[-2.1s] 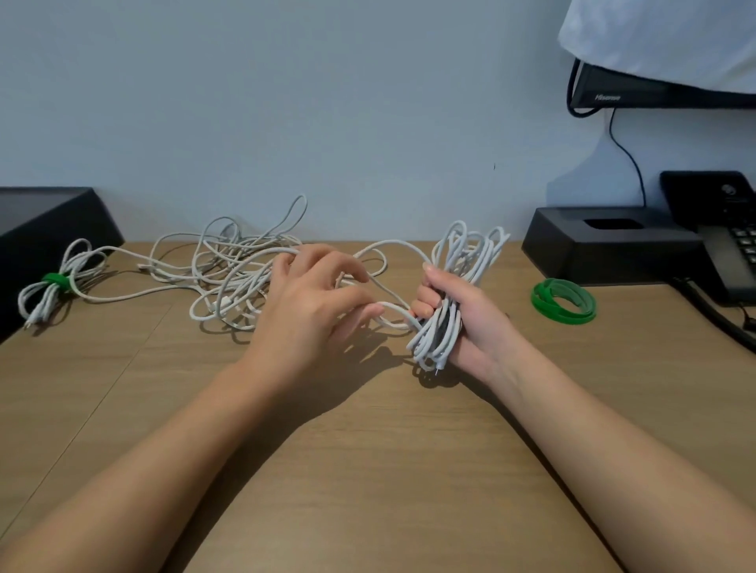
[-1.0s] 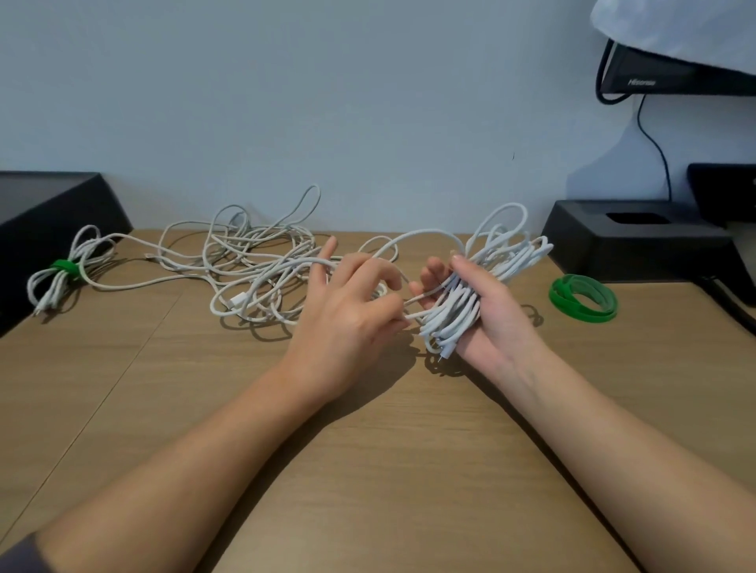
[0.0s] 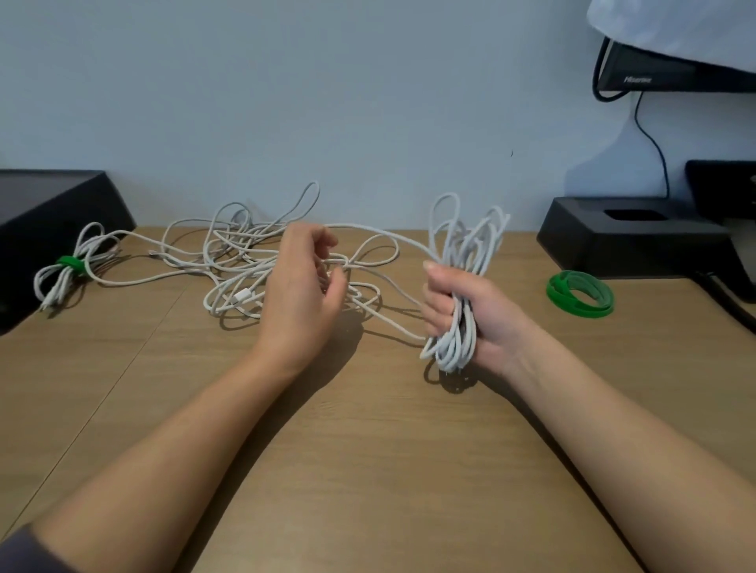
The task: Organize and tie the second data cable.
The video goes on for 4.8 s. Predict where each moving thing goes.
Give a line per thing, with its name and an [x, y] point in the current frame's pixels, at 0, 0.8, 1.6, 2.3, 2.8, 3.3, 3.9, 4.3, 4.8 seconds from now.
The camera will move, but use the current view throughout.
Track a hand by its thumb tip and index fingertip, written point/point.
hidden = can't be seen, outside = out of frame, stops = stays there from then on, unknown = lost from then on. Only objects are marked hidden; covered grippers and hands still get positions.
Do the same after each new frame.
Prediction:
long white data cable: [458, 295] [450, 286] [478, 293] [498, 277] [472, 305] [443, 313] [460, 291] [493, 271] [457, 281]
left hand: [336, 266]/[334, 243] [398, 308]/[378, 323] [310, 295]/[329, 254] [422, 345]/[420, 328] [364, 286]/[332, 287] [372, 274]/[342, 270] [324, 258]/[320, 275] [348, 246]/[353, 256] [380, 308]/[383, 327]
right hand: [416, 270]/[437, 294] [403, 288]/[408, 285] [437, 280]/[462, 292] [467, 240]/[484, 264] [430, 295]/[444, 310] [399, 316]/[387, 326] [420, 272]/[418, 280] [482, 226]/[485, 253] [419, 276]/[397, 282]

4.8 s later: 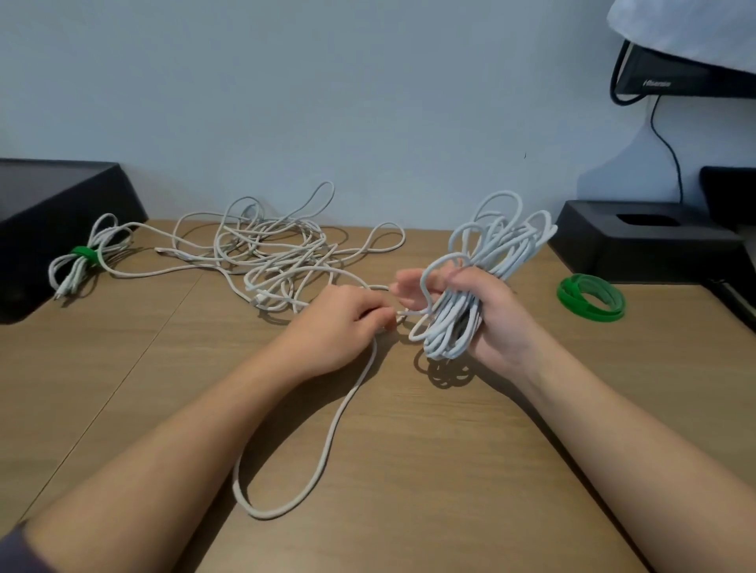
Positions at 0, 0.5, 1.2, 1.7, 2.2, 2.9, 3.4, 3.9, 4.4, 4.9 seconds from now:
long white data cable: [470, 281] [474, 281] [465, 293] [432, 263] [395, 265] [405, 265] [478, 266] [465, 301] [442, 311] [481, 283]
left hand: [392, 306]/[394, 325] [407, 311]/[402, 335] [379, 284]/[379, 315] [338, 212]/[329, 232] [392, 221]/[392, 247] [399, 251]/[382, 233] [410, 341]/[397, 328] [375, 276]/[359, 273] [374, 245]/[370, 242] [359, 271]/[351, 267]
right hand: [433, 275]/[411, 281] [440, 261]/[428, 276] [425, 267]/[445, 292] [407, 273]/[414, 281] [412, 263]/[408, 244] [398, 281]/[401, 292] [436, 258]/[446, 280] [424, 299]/[427, 308] [397, 312]/[406, 326] [447, 265]/[445, 258]

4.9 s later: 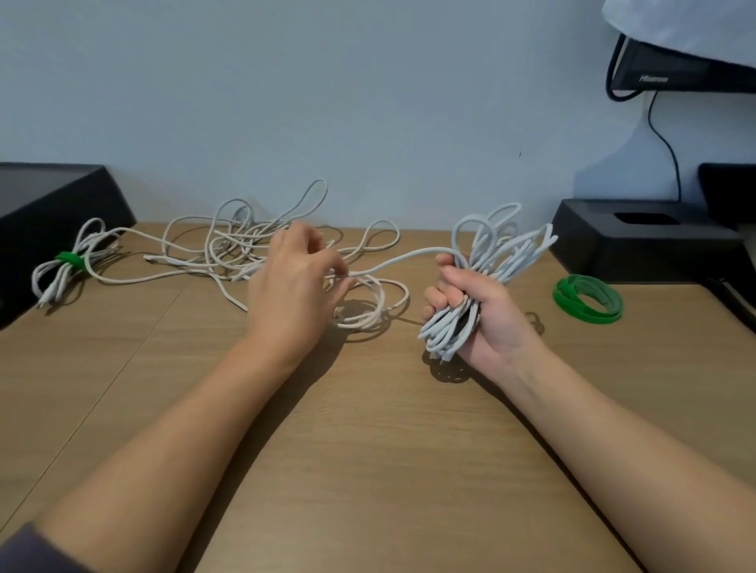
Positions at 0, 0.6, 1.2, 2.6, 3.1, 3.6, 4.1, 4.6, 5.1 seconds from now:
long white data cable: [474, 287] [492, 280] [450, 282] [455, 297] [418, 315] [486, 278] [469, 282] [463, 276] [369, 292]
left hand: [349, 275]/[341, 271] [331, 255]/[345, 277] [383, 299]/[382, 328] [337, 234]/[348, 238] [364, 230]/[337, 255] [356, 275]/[353, 287] [381, 305]/[376, 322] [375, 301]/[385, 306] [331, 207]/[363, 267]
right hand: [438, 269]/[436, 261] [463, 244]/[461, 266] [402, 288]/[414, 276] [408, 296]/[407, 301] [367, 315]/[387, 329] [456, 250]/[472, 273] [432, 267]/[429, 274] [425, 261]/[426, 254] [376, 306]/[383, 278]

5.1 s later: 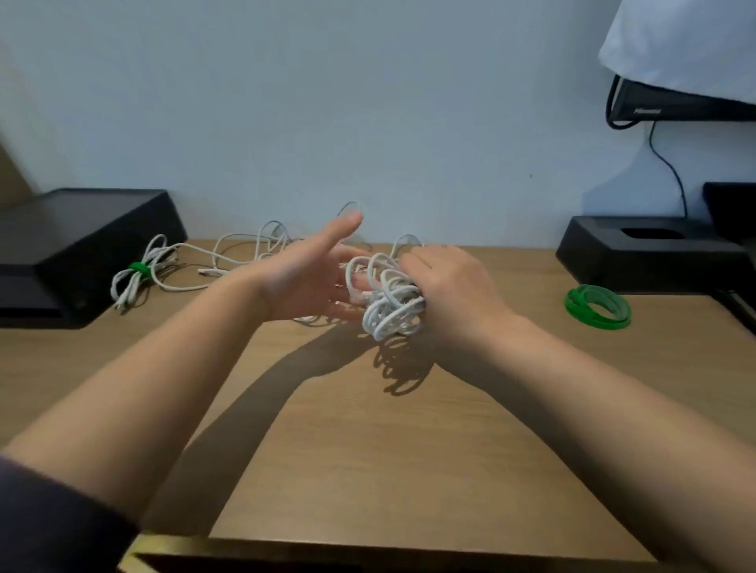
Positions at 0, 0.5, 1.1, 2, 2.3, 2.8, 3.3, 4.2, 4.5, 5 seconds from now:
long white data cable: [396, 295] [399, 315] [402, 304] [407, 285] [401, 274] [468, 271] [501, 284] [502, 288] [499, 289] [481, 300]
left hand: [367, 222]/[391, 274] [393, 320]/[379, 295] [407, 325]/[387, 297] [372, 273]/[382, 266] [373, 265]/[376, 252] [380, 290]/[390, 279] [398, 299]/[397, 298] [419, 321]/[442, 309] [408, 292]/[417, 290] [376, 283]/[396, 257]
right hand: [401, 308]/[409, 283] [418, 308]/[413, 299] [403, 300]/[407, 288] [403, 298]/[409, 304] [403, 287]/[410, 295] [433, 271]/[446, 284] [470, 266]/[491, 284] [475, 264]/[494, 287] [471, 267]/[485, 284] [448, 285]/[454, 286]

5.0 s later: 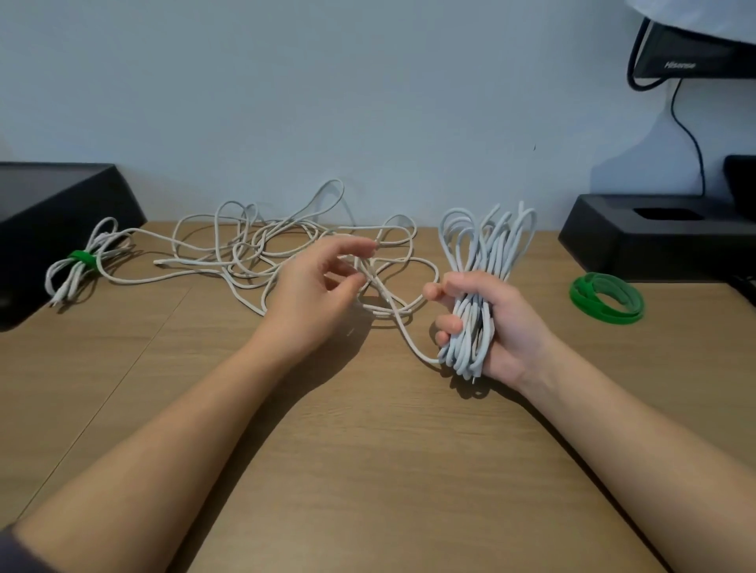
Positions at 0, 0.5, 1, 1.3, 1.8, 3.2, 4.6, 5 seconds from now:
long white data cable: [478, 295] [471, 300] [452, 324] [454, 317] [510, 276] [484, 288] [516, 255] [475, 274]
left hand: [357, 275]/[379, 244] [384, 274]/[376, 269] [387, 261]/[376, 262] [383, 262]/[387, 265] [358, 263]/[360, 267] [333, 270]/[350, 257] [308, 245]/[310, 244] [393, 247]/[381, 252]
right hand: [440, 278]/[447, 279] [429, 288]/[421, 288] [408, 330]/[408, 352] [410, 317]/[418, 347] [481, 247]/[483, 261] [449, 277]/[456, 290] [478, 247]/[482, 241] [437, 269]/[443, 259]

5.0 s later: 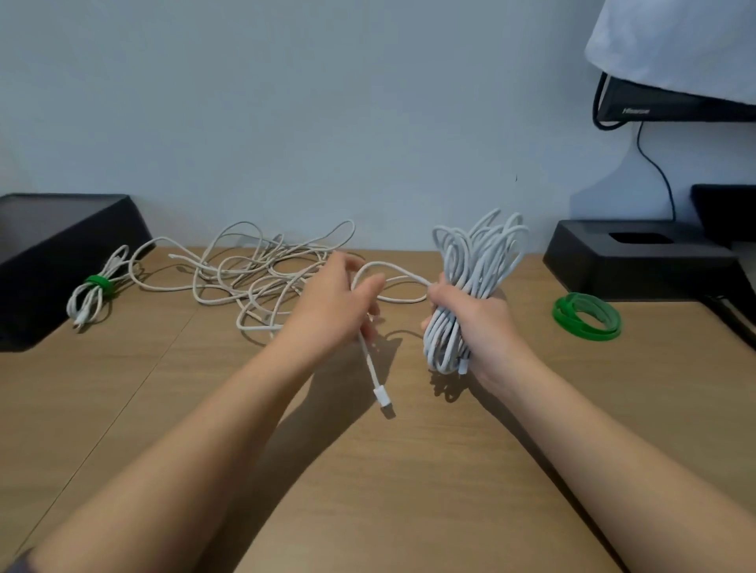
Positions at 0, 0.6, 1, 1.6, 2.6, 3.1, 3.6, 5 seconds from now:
long white data cable: [461, 295] [435, 337] [422, 346] [469, 306] [443, 320] [433, 328] [427, 299] [393, 320]
left hand: [386, 271]/[376, 276] [358, 256]/[363, 272] [372, 254]/[374, 271] [316, 252]/[315, 270] [358, 270]/[362, 275] [390, 302]/[379, 299] [350, 277]/[364, 256] [377, 326]/[372, 312]
right hand: [426, 290]/[431, 282] [395, 339]/[393, 336] [376, 363]/[394, 365] [433, 288]/[427, 286] [408, 321]/[397, 325] [395, 336]/[392, 350] [419, 319]/[417, 317] [503, 325]/[527, 309]

